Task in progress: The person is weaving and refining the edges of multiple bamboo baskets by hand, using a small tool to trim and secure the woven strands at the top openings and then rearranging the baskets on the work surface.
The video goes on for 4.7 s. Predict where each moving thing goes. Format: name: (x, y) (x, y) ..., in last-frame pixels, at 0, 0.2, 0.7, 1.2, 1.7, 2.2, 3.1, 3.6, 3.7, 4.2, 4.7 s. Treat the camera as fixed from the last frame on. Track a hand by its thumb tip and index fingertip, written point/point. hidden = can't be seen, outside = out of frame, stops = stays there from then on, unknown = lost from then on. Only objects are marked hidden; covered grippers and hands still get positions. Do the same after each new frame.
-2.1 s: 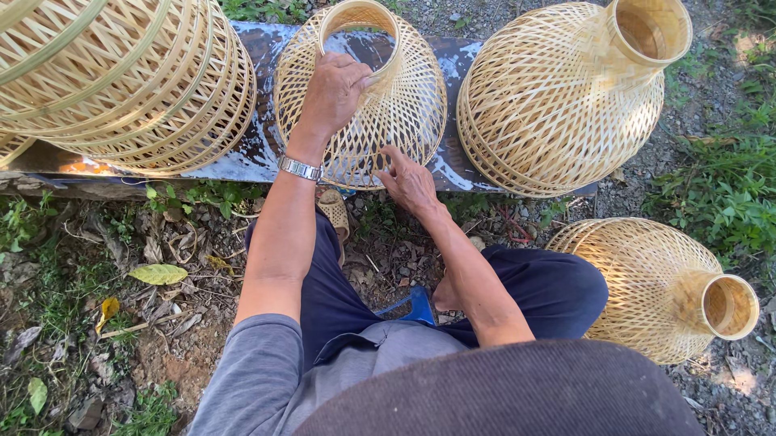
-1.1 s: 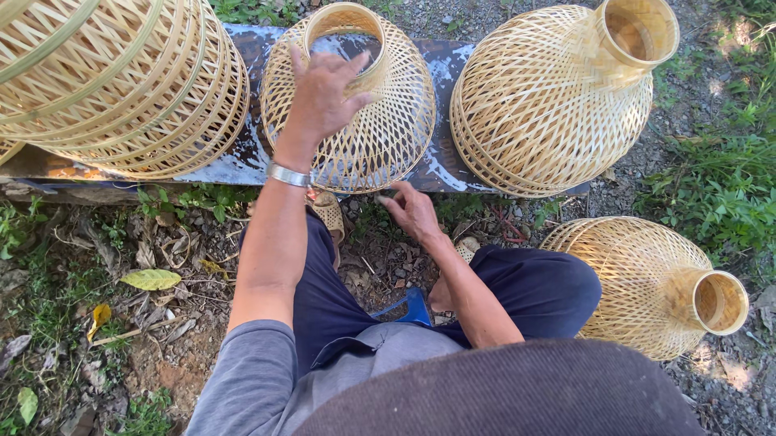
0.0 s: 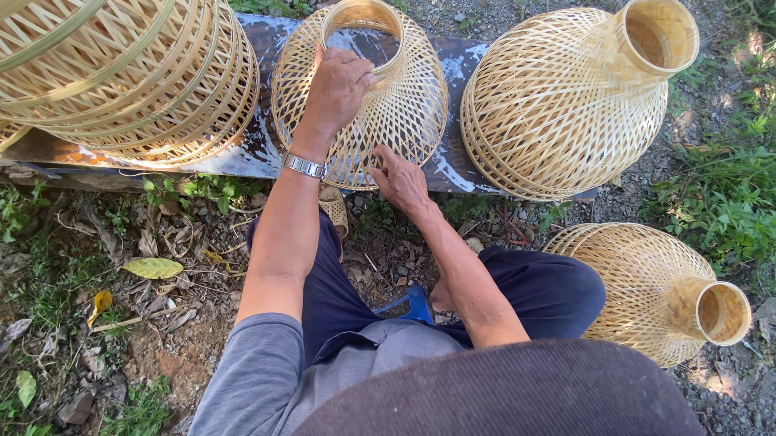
left hand: (375, 78)/(371, 70) (376, 80)/(372, 72) (370, 82)/(375, 76) (373, 75)/(371, 68) (306, 27)/(300, 0) (276, 24)/(269, 10) (290, 41)/(277, 22) (363, 87)/(365, 61) (366, 87)/(368, 66) (367, 87)/(370, 74) (367, 89)/(368, 73)
right hand: (371, 172)/(378, 151) (370, 172)/(377, 153) (351, 224)/(352, 197) (392, 175)/(400, 148) (391, 191)/(398, 171) (400, 227)/(408, 216) (401, 197)/(413, 180) (331, 188)/(328, 147) (328, 180)/(329, 138) (316, 169)/(318, 150) (291, 156)/(285, 125)

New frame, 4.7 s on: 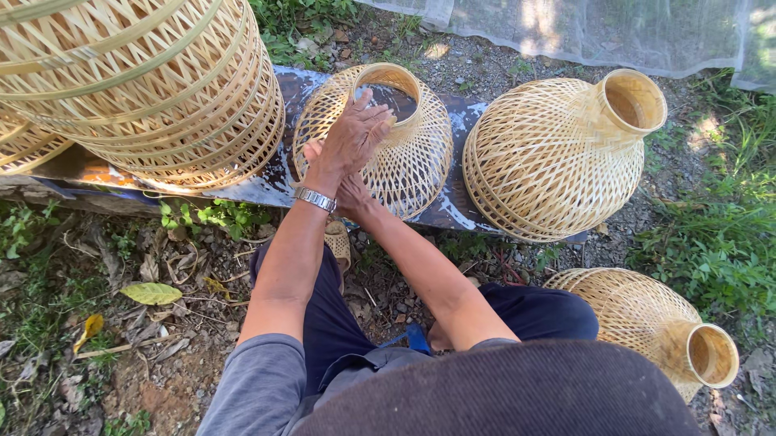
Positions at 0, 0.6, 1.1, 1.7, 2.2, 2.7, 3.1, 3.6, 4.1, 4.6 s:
woven bamboo basket with narrow neck: (380, 144) (383, 143) (379, 144) (382, 145) (390, 122) (446, 117) (429, 127) (445, 134) (452, 128) (453, 120)
left hand: (390, 126)/(390, 114) (391, 121)/(392, 110) (324, 96)/(307, 90) (267, 88)/(249, 76) (278, 86)/(259, 63) (367, 111)/(335, 72) (351, 116)/(328, 71) (403, 148)/(387, 94) (412, 182)/(409, 184) (402, 184)/(398, 190)
right hand: (314, 184)/(311, 156) (370, 194)/(384, 167) (406, 220)/(416, 203) (409, 179)/(424, 156) (398, 113)/(409, 106) (443, 117)/(454, 111) (458, 183)/(458, 182) (455, 203)/(454, 195) (478, 183)/(509, 118) (512, 108)/(559, 50)

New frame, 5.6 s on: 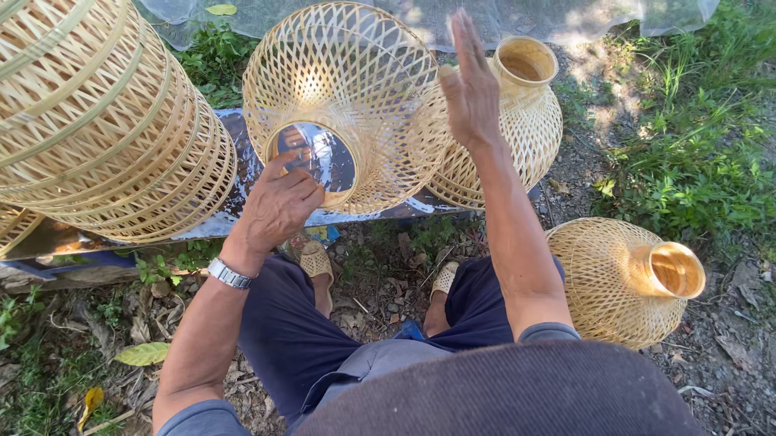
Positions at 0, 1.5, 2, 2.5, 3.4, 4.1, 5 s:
woven bamboo basket with narrow neck: (346, 109) (369, 141) (584, 107) (630, 213) (658, 278) (650, 273) (613, 254)
woven bamboo basket with narrow neck: (515, 127) (515, 127) (515, 127) (515, 127) (515, 127) (515, 127) (486, 125)
left hand: (310, 197)/(314, 196) (359, 137)/(342, 125) (378, 79)/(373, 18) (367, 192)/(372, 169) (354, 202)/(361, 181) (353, 199)/(357, 177) (342, 187)/(340, 164)
right hand: (452, 73)/(462, 18) (399, 139)/(381, 88) (615, 52)/(637, 33) unknown

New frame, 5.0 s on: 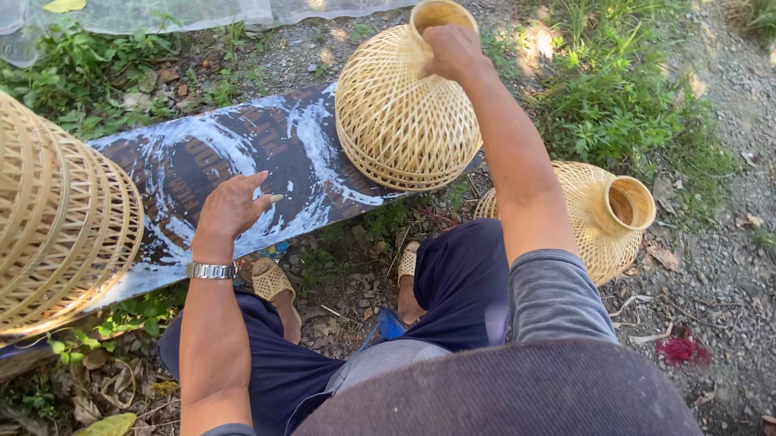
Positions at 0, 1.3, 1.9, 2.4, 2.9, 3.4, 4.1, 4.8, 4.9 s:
woven bamboo basket with narrow neck: (410, 103) hidden (246, 164) (253, 163) stops
left hand: (272, 199)/(264, 173) (141, 148)/(115, 121) (240, 160)/(208, 118) (245, 146)/(240, 128) (246, 145)/(242, 129) (243, 145)/(240, 132) (252, 143)/(257, 133) (243, 135)/(241, 130) (243, 134)/(241, 129)

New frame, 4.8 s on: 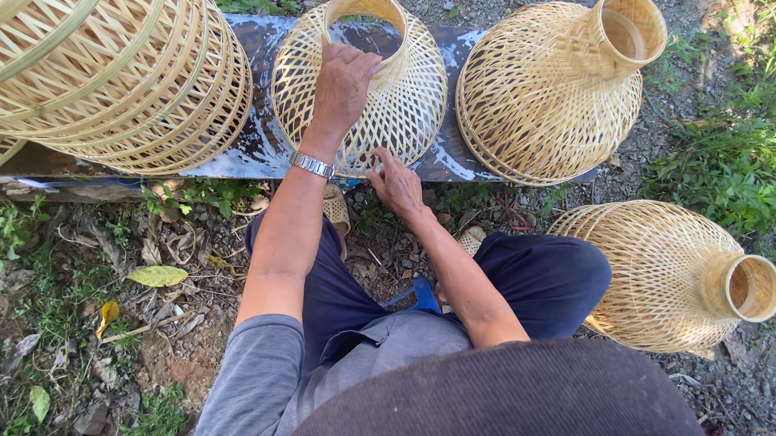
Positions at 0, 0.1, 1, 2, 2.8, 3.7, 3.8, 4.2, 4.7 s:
left hand: (377, 66)/(377, 60) (378, 65)/(377, 60) (377, 63)/(375, 60) (376, 77)/(370, 72) (373, 73)/(364, 73) (366, 74)/(367, 64) (369, 71)/(368, 60) (370, 66)/(364, 63) (371, 80)/(367, 70)
right hand: (368, 174)/(377, 151) (369, 173)/(377, 151) (332, 181)/(326, 167) (402, 185)/(409, 165) (401, 161)/(408, 146) (398, 180)/(405, 159) (391, 178)/(397, 156) (383, 171)/(388, 152) (366, 189)/(370, 167)

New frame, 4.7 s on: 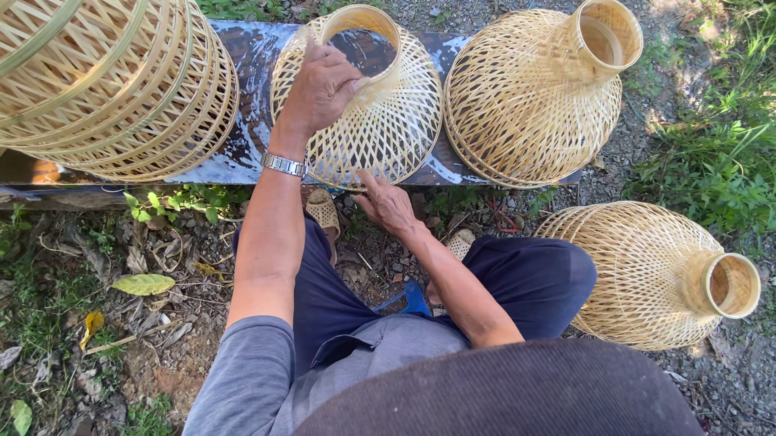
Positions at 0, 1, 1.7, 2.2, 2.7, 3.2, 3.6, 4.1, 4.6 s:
right hand: (359, 196)/(363, 173) (382, 177)/(389, 160) (387, 169)/(389, 149) (385, 168)/(388, 152) (382, 168)/(388, 155) (389, 171)/(395, 155) (383, 160)/(385, 152) stops

